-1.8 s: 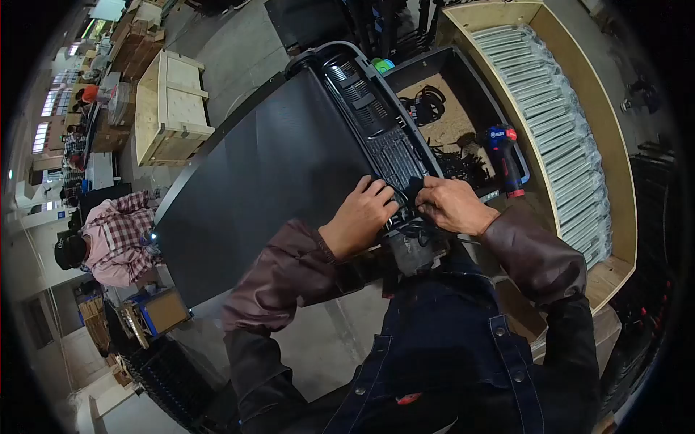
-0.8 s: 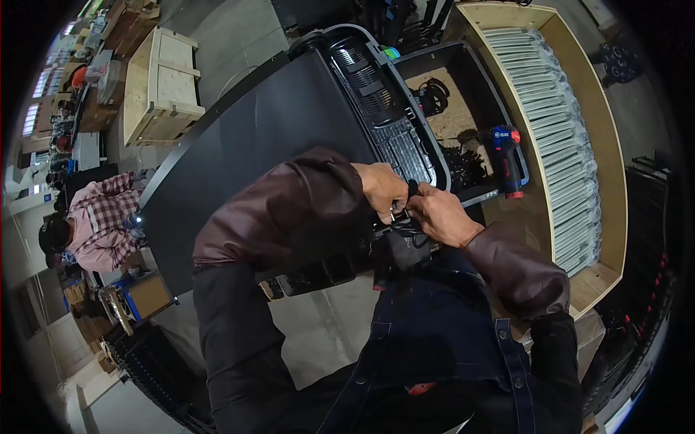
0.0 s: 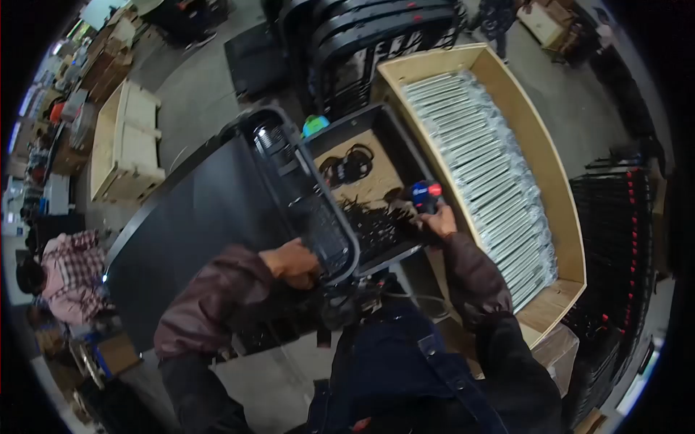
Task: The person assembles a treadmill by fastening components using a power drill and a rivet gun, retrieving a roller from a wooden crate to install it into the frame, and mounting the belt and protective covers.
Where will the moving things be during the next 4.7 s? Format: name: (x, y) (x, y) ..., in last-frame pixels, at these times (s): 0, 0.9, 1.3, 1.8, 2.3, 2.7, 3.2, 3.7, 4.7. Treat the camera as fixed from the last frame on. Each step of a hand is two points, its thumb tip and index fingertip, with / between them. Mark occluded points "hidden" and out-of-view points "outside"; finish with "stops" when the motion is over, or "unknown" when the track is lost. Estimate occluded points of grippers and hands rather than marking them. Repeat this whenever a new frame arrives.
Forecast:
blue cordless drill with long bit: (427, 201) (434, 260) (430, 251) (425, 242) (421, 235) (419, 233) (449, 197) (433, 210) (433, 210)
left hand: (306, 285)/(310, 279) (306, 284)/(305, 281) (308, 284)/(306, 281) (303, 292)/(309, 277) (299, 290)/(310, 275) (281, 238)/(279, 221) (244, 298)/(228, 285) (227, 321)/(215, 306) (191, 326)/(179, 313)
right hand: (419, 218)/(425, 212) (425, 280)/(423, 265) (423, 271)/(420, 260) (417, 264)/(416, 252) (413, 259)/(413, 243) (412, 256)/(412, 240) (439, 208)/(438, 199) (442, 220)/(446, 206) (287, 298)/(292, 293)

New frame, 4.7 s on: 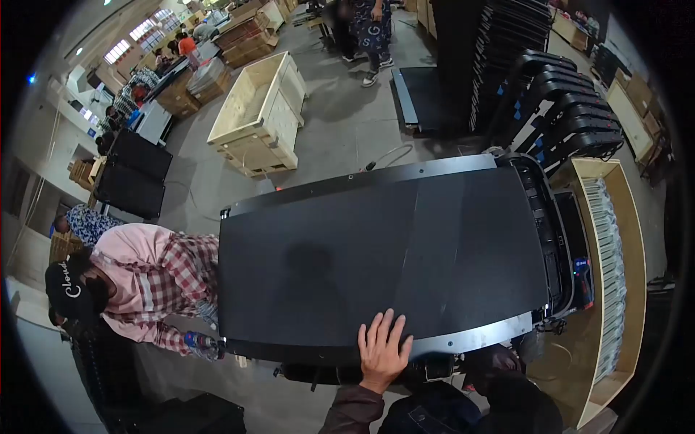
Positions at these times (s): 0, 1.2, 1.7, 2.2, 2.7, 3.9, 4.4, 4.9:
black treadmill deck with motor cover: (386, 260) (378, 251) (414, 271) (424, 241) (441, 268) (415, 253) stops
blue cordless drill with short bit: hidden hidden hidden hidden hidden (474, 347) (519, 387) (514, 379)
left hand: (410, 339)/(402, 319) (345, 372)/(358, 360) outside (332, 153)/(301, 148) (383, 190)/(364, 183) (434, 391)/(433, 387) (438, 364)/(438, 361) (428, 364)/(428, 359)
right hand: (453, 335)/(457, 331) (475, 337)/(471, 332) (464, 330)/(452, 325) (462, 328)/(457, 319) (483, 345)/(481, 342) (458, 369)/(477, 350) (529, 411)/(523, 381) (508, 401)/(510, 392)

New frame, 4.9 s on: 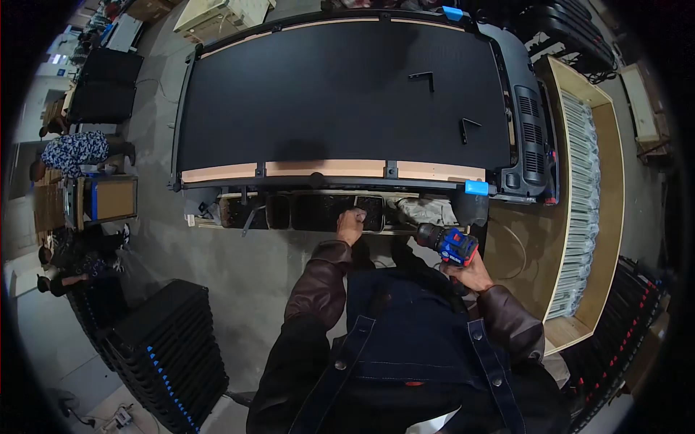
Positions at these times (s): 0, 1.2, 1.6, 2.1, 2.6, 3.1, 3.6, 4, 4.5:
blue cordless drill with short bit: (454, 247) (478, 242) (513, 236) (530, 235) (523, 233) (508, 226) (487, 202) (480, 198) (468, 173)
black L-shaped bracket: (465, 126) (465, 126) (465, 126) (458, 131) (428, 171) (434, 168) (434, 169) (435, 169) hidden
left hand: (360, 215)/(360, 211) (427, 190)/(430, 200) (488, 154)/(487, 171) (469, 129)/(464, 121) (428, 164)/(419, 164) (439, 161)/(438, 157) (436, 159)/(437, 152) stops
right hand: (443, 270)/(446, 257) (466, 263)/(469, 236) (495, 248)/(500, 235) (512, 245)/(518, 237) (506, 247)/(510, 229) (490, 245)/(494, 226) (478, 227)/(481, 205) (474, 222)/(476, 205) (478, 193)/(485, 184)

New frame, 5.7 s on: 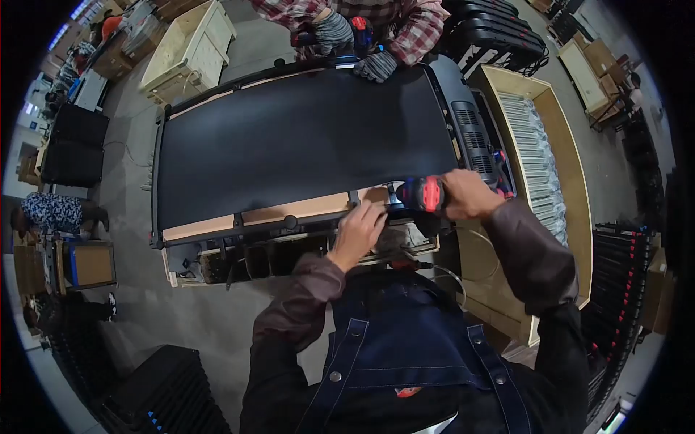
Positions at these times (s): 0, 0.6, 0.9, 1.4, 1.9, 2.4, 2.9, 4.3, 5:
blue cordless drill with short bit: (421, 195) (442, 266) (438, 252) (425, 242) (433, 240) (441, 247) (445, 246) (419, 188) (427, 206)
left hand: (382, 220)/(382, 213) (347, 249)/(346, 249) (350, 246)/(348, 244) (353, 246)/(358, 244) (366, 232)/(374, 234) (382, 227)/(388, 232) (386, 222)/(393, 222) (414, 170)/(407, 164) (338, 198)/(337, 180)
right hand: (443, 205)/(442, 190) (440, 283)/(443, 269) (432, 274)/(430, 259) (421, 270)/(417, 242) (425, 267)/(425, 248) (431, 265)/(429, 244) (435, 266)/(436, 250) (440, 212)/(435, 202) (431, 233)/(422, 206)

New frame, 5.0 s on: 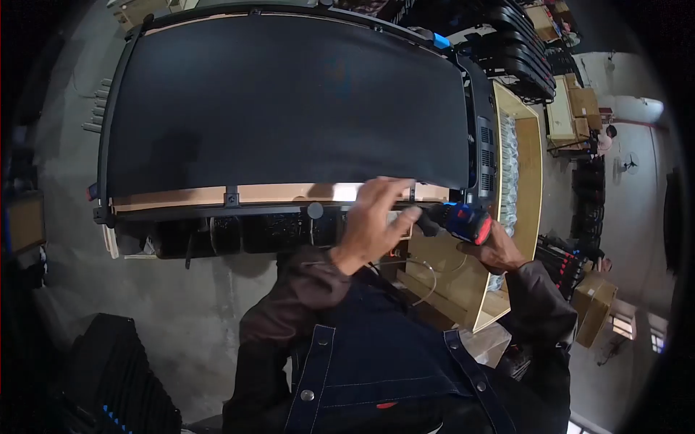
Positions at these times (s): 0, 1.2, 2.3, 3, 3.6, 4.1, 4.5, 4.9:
black treadmill deck with motor cover: (304, 109) (253, 132) (98, 311) hidden (18, 261) hidden hidden (52, 187)
black L-shaped bracket: (413, 193) (427, 175) hidden hidden hidden hidden hidden hidden
left hand: (418, 211)/(408, 184) (295, 305)/(289, 286) unknown
right hand: (463, 248)/(459, 220) (348, 206)/(350, 192) (87, 276)/(89, 262) unknown

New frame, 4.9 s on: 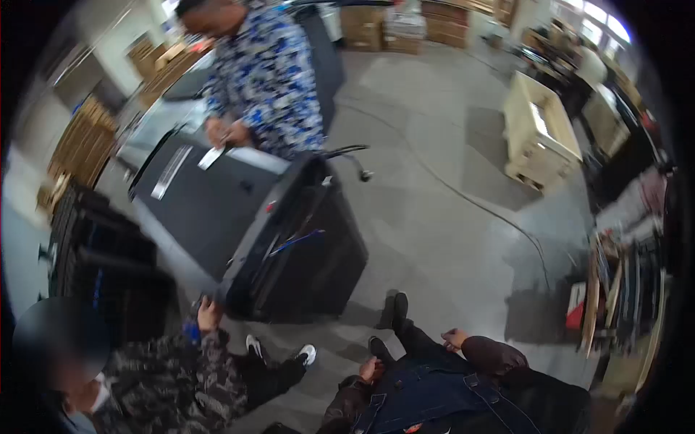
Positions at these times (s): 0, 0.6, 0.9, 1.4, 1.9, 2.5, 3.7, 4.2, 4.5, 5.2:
long black bar: hidden hidden hidden hidden hidden (615, 329) (640, 351) (651, 314) (651, 305) (646, 304)
long black bar: hidden hidden hidden hidden hidden (622, 328) hidden (658, 304) stops
left hand: (383, 358)/(384, 363) (460, 364)/(454, 369) (534, 385)/(527, 387) (580, 363)/(575, 367) (609, 350)/(604, 352) (618, 333)/(613, 335) unknown
right hand: (440, 334)/(443, 339) (495, 413)/(489, 415) (523, 430)/(519, 431) (561, 415)/(558, 417) (619, 342)/(624, 335) (620, 336)/(621, 330) unknown

